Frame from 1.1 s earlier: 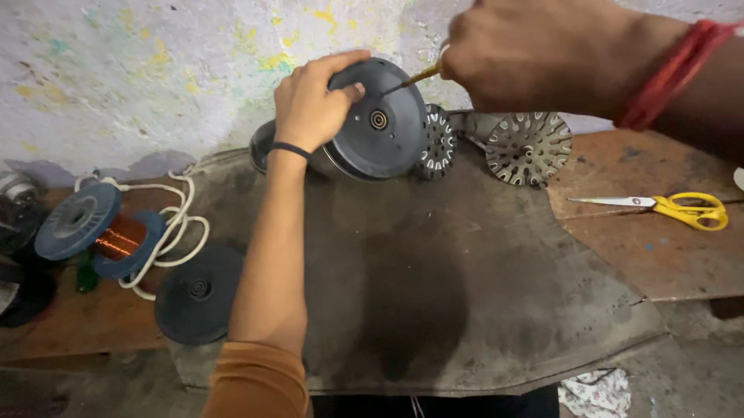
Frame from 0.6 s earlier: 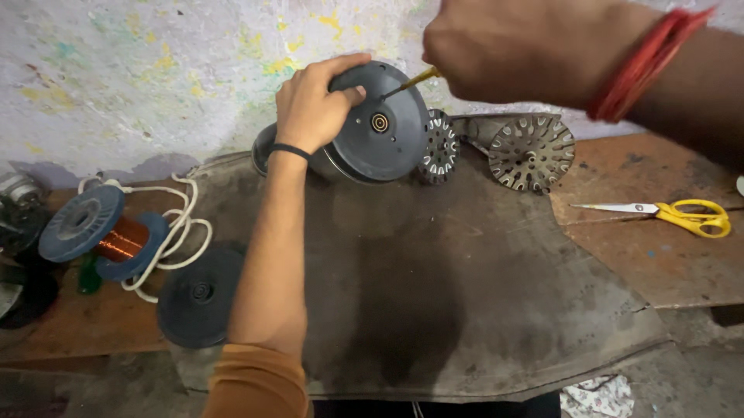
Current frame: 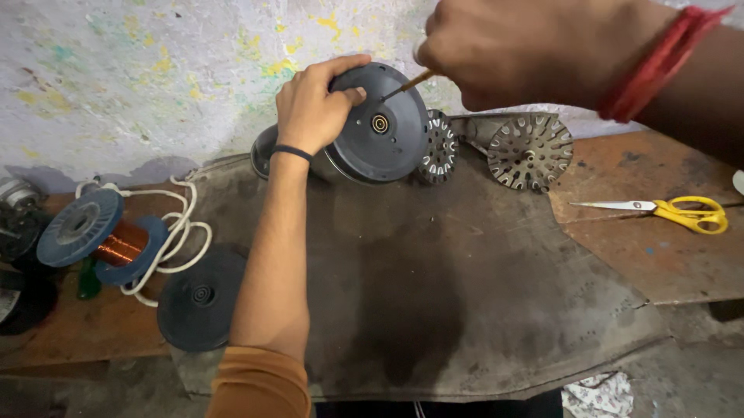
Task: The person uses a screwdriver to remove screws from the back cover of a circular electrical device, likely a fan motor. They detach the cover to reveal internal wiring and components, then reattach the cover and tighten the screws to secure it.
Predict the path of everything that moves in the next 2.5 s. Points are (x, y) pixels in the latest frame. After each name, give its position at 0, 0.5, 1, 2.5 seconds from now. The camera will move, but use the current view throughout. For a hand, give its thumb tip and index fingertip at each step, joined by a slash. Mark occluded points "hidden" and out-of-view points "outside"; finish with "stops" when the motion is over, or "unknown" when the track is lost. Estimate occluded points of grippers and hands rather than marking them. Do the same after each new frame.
right hand: (474, 69)/(499, 64) (470, 54)/(499, 51) (459, 72)/(503, 62) (468, 69)/(468, 62)

